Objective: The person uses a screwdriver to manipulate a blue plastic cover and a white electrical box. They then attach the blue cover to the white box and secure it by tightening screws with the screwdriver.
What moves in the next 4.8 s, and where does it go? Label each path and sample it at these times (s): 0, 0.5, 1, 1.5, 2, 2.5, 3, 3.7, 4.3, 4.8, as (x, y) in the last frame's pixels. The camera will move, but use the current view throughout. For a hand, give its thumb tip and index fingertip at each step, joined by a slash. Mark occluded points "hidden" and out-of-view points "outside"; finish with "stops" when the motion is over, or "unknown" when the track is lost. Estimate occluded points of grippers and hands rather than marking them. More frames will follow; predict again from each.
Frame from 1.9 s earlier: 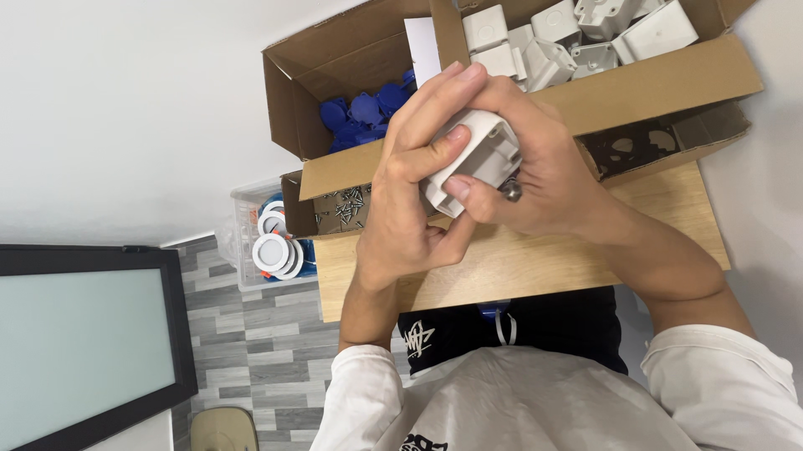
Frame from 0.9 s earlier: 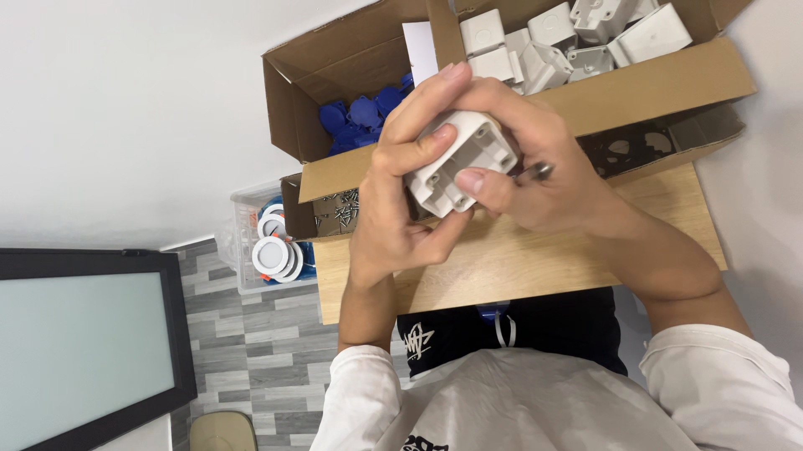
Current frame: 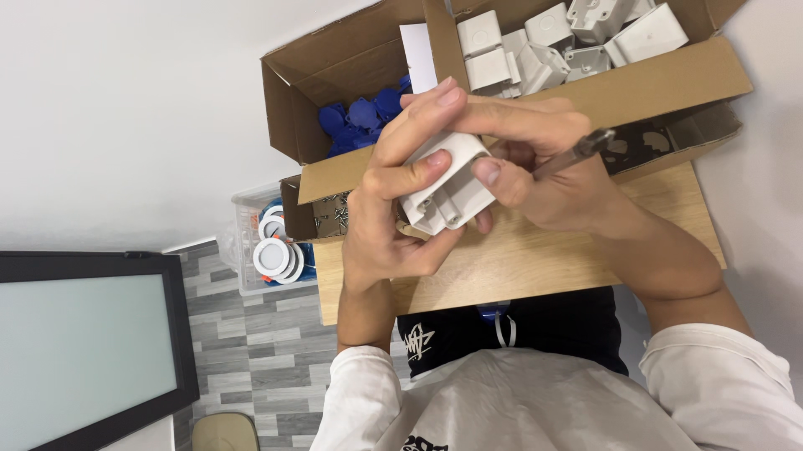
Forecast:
left hand: (465, 197)/(445, 164) (478, 198)/(448, 172) (477, 207)/(444, 173) (479, 208)/(446, 173) (479, 208)/(450, 173) (485, 210)/(450, 176) (482, 203)/(450, 174) stops

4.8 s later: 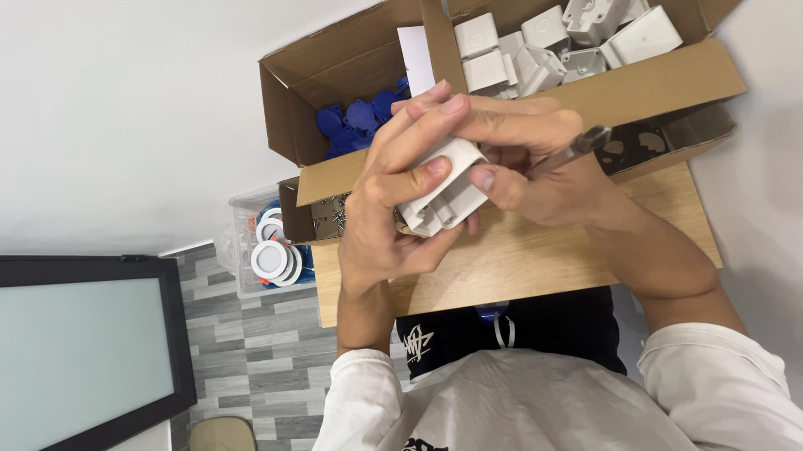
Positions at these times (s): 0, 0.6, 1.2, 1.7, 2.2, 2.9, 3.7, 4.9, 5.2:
white open electrical box: (443, 185) (445, 185) (442, 178) (416, 188) (407, 201) (385, 182) (406, 185) (426, 169) (423, 170)
orange-handled screwdriver: (538, 168) (545, 161) (546, 156) (607, 137) (566, 163) (533, 187) (517, 205) (484, 242) (480, 242)
left hand: (477, 202)/(446, 175) (477, 201)/(447, 177) (479, 199)/(444, 165) (435, 215)/(384, 153) (428, 236)/(375, 168) (405, 215)/(326, 155) (406, 221)/(365, 168) (451, 249)/(388, 188) (411, 235)/(396, 190)
right hand: (468, 171)/(422, 118) (477, 163)/(428, 114) (469, 160)/(418, 122) (529, 109)/(484, 116) (482, 164)/(493, 156) (452, 191)/(466, 116) (456, 194)/(472, 139) (434, 236)/(442, 182) (447, 209)/(442, 184)

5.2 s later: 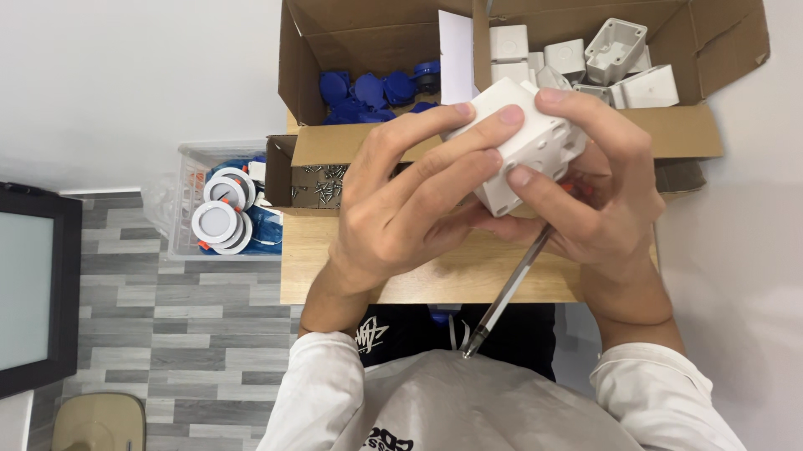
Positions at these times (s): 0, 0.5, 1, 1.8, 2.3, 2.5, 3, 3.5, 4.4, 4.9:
white open electrical box: (517, 145) (509, 143) (511, 143) (516, 128) (520, 128) (512, 125) (510, 124) (504, 121) (505, 120) (515, 139)
orange-handled screwdriver: (547, 232) (544, 232) (546, 231) (574, 235) (580, 230) (573, 231) (574, 227) (555, 225) (563, 223) (645, 218)
left hand: (501, 208)/(489, 158) (488, 197)/(491, 156) (500, 204)/(496, 156) (516, 165)/(506, 156) (520, 164)/(511, 162) (520, 171)/(504, 160) (515, 164)/(506, 156) (513, 167)/(500, 151) (517, 166)/(504, 150) (515, 185)/(498, 158)
right hand: (517, 193)/(521, 166) (507, 212)/(515, 163) (508, 212)/(519, 162) (543, 180)/(547, 170) (551, 180)/(543, 175) (538, 174)/(530, 180) (546, 175)/(537, 174) (531, 169)/(521, 177) (538, 169)/(535, 168) (589, 166)/(575, 120)

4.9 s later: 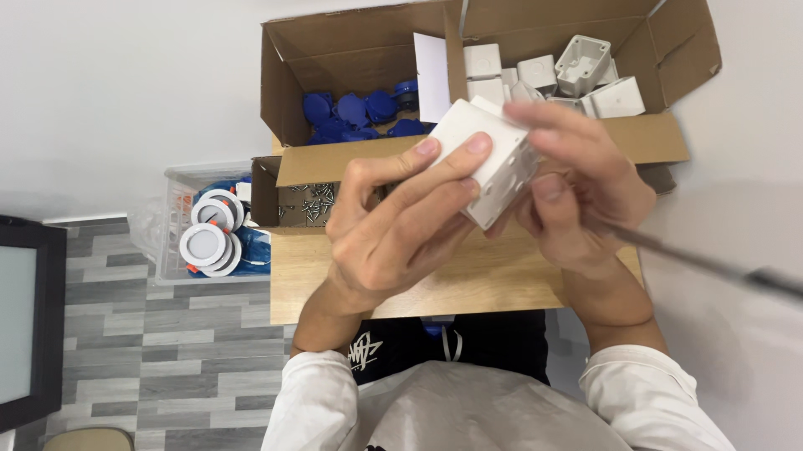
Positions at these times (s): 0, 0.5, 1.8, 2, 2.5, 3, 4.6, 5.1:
orange-handled screwdriver: (609, 229) (608, 190) (604, 166) (604, 164) (598, 163) (599, 148) hidden hidden
left hand: (486, 202)/(468, 179) (499, 200)/(485, 192) (483, 201)/(479, 192) (482, 202)/(480, 195) (482, 197)/(479, 192) (492, 185)/(483, 171) unknown
right hand: (554, 182)/(538, 140) (542, 181)/(509, 153) (534, 173)/(506, 154) (536, 172)/(510, 155) (535, 174)/(507, 151) (525, 153)/(500, 127) (653, 53)/(685, 125) (633, 103)/(659, 136)

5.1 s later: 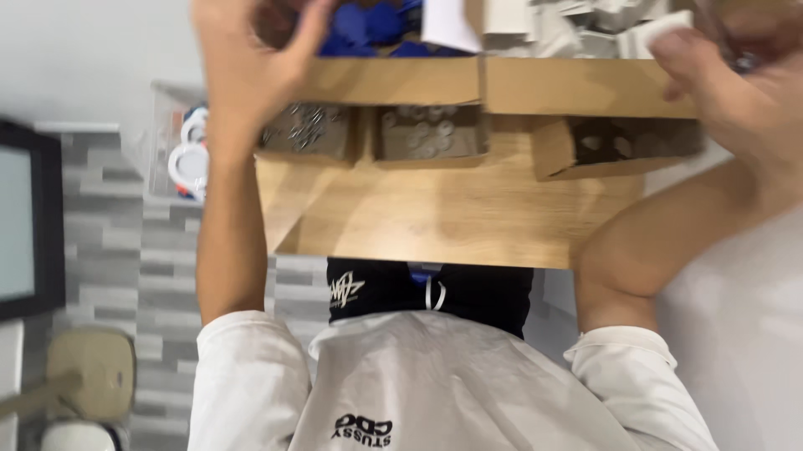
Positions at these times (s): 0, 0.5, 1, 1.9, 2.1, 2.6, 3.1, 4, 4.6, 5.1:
orange-handled screwdriver: hidden (560, 223) (535, 198) (521, 200) (509, 199) (513, 203) stops
white box with blue cover: hidden (308, 134) (311, 119) (262, 165) (233, 187) (173, 228) (379, 242) (413, 240) stops
left hand: outside/(297, 27) (260, 94)/(252, 99) (323, 124)/(295, 107) (279, 173)/(259, 167) (232, 191)/(222, 187) (131, 241)/(183, 203) (395, 266)/(382, 219) (425, 260)/(409, 214) (409, 249)/(405, 236) (396, 244)/(409, 241)
right hand: (673, 35)/(694, 79) (532, 233)/(523, 208) (514, 192)/(514, 192) (485, 190)/(483, 189) (477, 193)/(476, 190) (485, 202)/(484, 204) (435, 256)/(443, 231) (418, 259)/(427, 221) (415, 262)/(425, 223) (412, 263)/(426, 222)

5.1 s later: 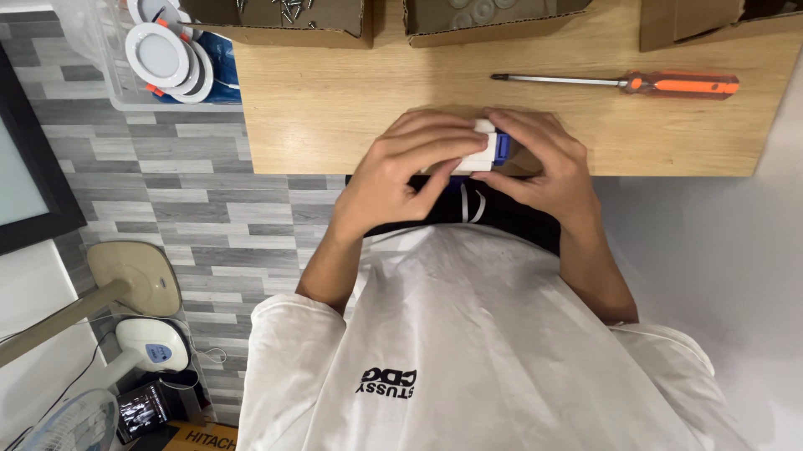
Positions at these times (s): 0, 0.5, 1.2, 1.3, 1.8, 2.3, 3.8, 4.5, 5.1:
orange-handled screwdriver: (621, 83) (621, 83) (621, 83) (621, 83) (621, 83) (621, 83) (621, 83) (621, 88) (625, 154)
white box with blue cover: (478, 147) (478, 147) (478, 147) (479, 145) (478, 148) (476, 146) (474, 145) (466, 129) (461, 109)
left hand: (462, 154)/(483, 150) (467, 162)/(489, 148) (469, 164)/(494, 152) (465, 156)/(491, 152) (471, 165)/(504, 141) (490, 173)/(473, 138) (477, 81)/(493, 57) (498, 159)/(490, 117) (489, 137)/(485, 91)
right hand: (471, 173)/(495, 117) (471, 172)/(496, 116) (471, 173)/(497, 117) (470, 172)/(496, 116) (474, 172)/(500, 119) (470, 170)/(495, 117) (482, 177)/(509, 115) (643, 103)/(678, 83) (700, 170)/(707, 151)

